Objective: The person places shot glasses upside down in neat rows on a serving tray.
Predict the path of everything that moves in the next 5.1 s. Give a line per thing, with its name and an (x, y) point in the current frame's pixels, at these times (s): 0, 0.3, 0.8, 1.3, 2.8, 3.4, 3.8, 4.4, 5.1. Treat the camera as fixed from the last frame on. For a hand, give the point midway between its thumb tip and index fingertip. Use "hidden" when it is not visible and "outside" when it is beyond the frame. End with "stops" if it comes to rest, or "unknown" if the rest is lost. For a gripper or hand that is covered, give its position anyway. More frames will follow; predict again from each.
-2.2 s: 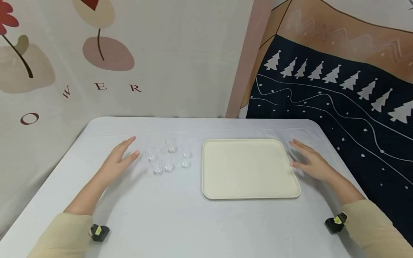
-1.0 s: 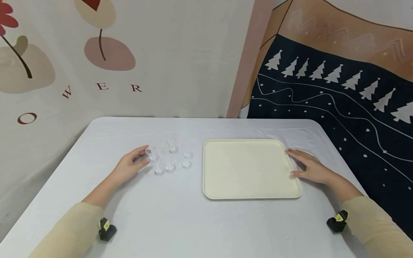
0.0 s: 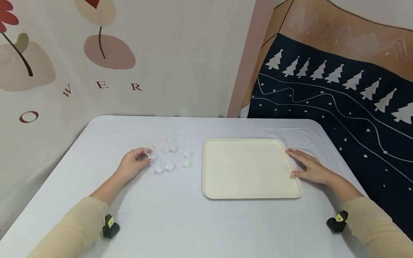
clear shot glass: (151, 154) (148, 153) (142, 147) (140, 140) (210, 157) (229, 159) (239, 157) (252, 157) (268, 156)
left hand: (145, 157) (143, 156) (138, 150) (134, 144) (201, 159) (222, 157) (233, 153) (250, 153) (268, 153)

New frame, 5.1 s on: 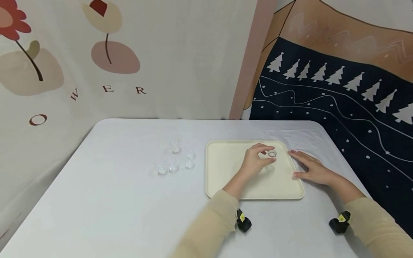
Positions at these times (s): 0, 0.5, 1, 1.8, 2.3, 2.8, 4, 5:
clear shot glass: (270, 157) (280, 156) (282, 158) stops
left hand: (270, 154) (280, 153) (282, 153) (282, 152) (277, 149) (263, 151) (184, 161) (153, 162)

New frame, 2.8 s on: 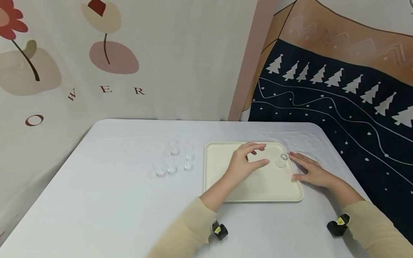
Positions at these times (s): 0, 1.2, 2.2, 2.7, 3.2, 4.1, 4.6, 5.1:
clear shot glass: (160, 170) (160, 170) (160, 170) (158, 168) (158, 168) (152, 166) (157, 165) (178, 165)
left hand: (262, 153) (182, 163) (151, 163) (153, 168) (153, 171) (149, 169) (154, 167) (170, 168)

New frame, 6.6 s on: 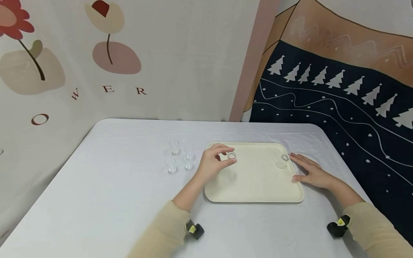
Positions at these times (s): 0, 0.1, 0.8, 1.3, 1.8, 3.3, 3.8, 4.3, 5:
clear shot glass: (232, 160) (236, 160) (260, 157) (268, 159) stops
left hand: (229, 155) (234, 155) (259, 153) (268, 155) (270, 157) (260, 149) (238, 155) (215, 162) (177, 162)

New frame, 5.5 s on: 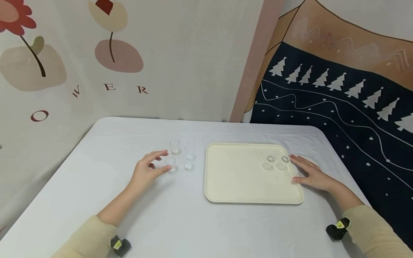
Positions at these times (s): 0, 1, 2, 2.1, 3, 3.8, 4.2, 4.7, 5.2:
clear shot glass: (172, 166) (171, 165) (167, 162) (166, 162) (188, 161) (220, 157) (232, 159) (245, 158) (255, 158)
left hand: (163, 160) (165, 167) (163, 166) (163, 165) (182, 163) (213, 156) (228, 154) (243, 153) (254, 154)

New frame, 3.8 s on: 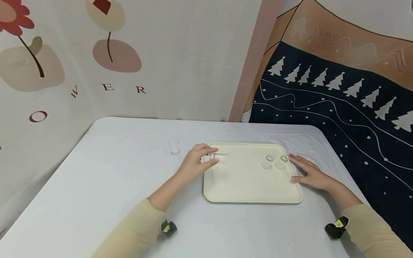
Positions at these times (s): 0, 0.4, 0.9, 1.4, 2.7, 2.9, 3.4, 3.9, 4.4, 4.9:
clear shot glass: (219, 157) (231, 159) (244, 158) (254, 158) (253, 161) stops
left hand: (212, 156) (227, 154) (242, 153) (253, 153) (251, 155) (248, 154) (240, 154) (218, 152) (186, 145) (166, 143)

